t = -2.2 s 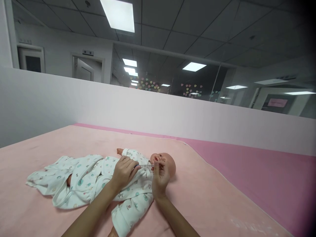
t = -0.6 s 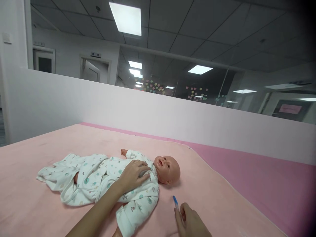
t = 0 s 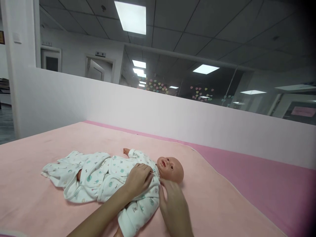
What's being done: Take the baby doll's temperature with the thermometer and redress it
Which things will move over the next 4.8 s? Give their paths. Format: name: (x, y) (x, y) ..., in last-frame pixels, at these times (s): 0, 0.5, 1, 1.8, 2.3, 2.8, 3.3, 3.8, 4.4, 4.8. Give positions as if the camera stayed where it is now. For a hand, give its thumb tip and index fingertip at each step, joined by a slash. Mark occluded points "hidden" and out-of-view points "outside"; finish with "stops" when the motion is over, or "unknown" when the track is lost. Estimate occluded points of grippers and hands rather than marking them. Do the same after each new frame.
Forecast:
left hand: (151, 173)/(152, 174) (148, 171)/(149, 172) (147, 168)/(149, 170) (148, 168)/(152, 166) (146, 169)/(151, 168) (146, 170)/(148, 171) (145, 169)/(148, 170) (145, 168)/(148, 169) (146, 168)/(148, 171) (145, 168)/(148, 167)
right hand: (161, 186)/(156, 181) (152, 174)/(148, 170) (152, 172)/(148, 170) (152, 172)/(147, 171) (152, 171)/(147, 170) (152, 171)/(147, 170) (152, 171)/(146, 168) (153, 170)/(148, 167) (154, 171)/(147, 169) (151, 170)/(146, 169)

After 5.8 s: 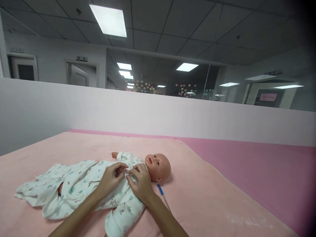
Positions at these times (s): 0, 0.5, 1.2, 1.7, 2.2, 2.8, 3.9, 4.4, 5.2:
left hand: (123, 172)/(129, 167) (123, 175)/(125, 175) (124, 171)/(126, 172) (129, 172)/(130, 170) (127, 174)/(131, 170) (127, 172)/(130, 169) (125, 172)/(131, 172) stops

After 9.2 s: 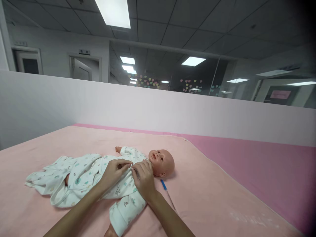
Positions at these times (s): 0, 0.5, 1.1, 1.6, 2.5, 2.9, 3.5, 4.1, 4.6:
left hand: (130, 164)/(133, 163) (130, 167)/(135, 165) (130, 165)/(131, 167) (131, 170)/(132, 168) (118, 172)/(118, 168) (117, 169)/(118, 168) stops
right hand: (134, 168)/(132, 170) (135, 168)/(133, 169) (137, 167)/(133, 167) (139, 167)/(134, 166) (119, 169)/(116, 168) (117, 174)/(117, 173) (119, 170)/(117, 171) (119, 169)/(117, 169) (118, 168)/(119, 169)

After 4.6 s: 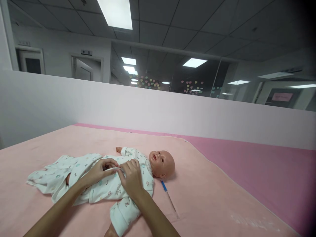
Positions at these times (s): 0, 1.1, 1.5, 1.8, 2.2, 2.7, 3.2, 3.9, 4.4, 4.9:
left hand: (118, 169)/(118, 167) (117, 170)/(115, 168) (116, 170)/(109, 170) (116, 171)/(105, 169) (116, 171)/(106, 169) (117, 170)/(118, 171) stops
right hand: (118, 168)/(119, 169) (120, 168)/(120, 169) (120, 169)/(120, 169) (120, 169)/(119, 169) (121, 168)/(120, 169) (122, 168)/(121, 169) (129, 162)/(126, 160) (164, 157)/(165, 151) (166, 157)/(169, 151) (168, 157)/(171, 152)

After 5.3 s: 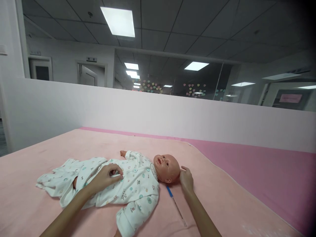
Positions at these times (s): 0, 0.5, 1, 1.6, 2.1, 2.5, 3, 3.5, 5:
clear thermometer with blue cap: (176, 205) (176, 205) (176, 205) (174, 206) (182, 189) (180, 183) (182, 173) (187, 168) hidden
right hand: (182, 169)/(181, 166) (179, 180)/(176, 178) (168, 192)/(171, 199) (168, 203)/(171, 199) (176, 180)/(173, 182) (174, 171)/(171, 170) (177, 163)/(172, 159) (183, 161)/(180, 156) (160, 144)/(159, 152)

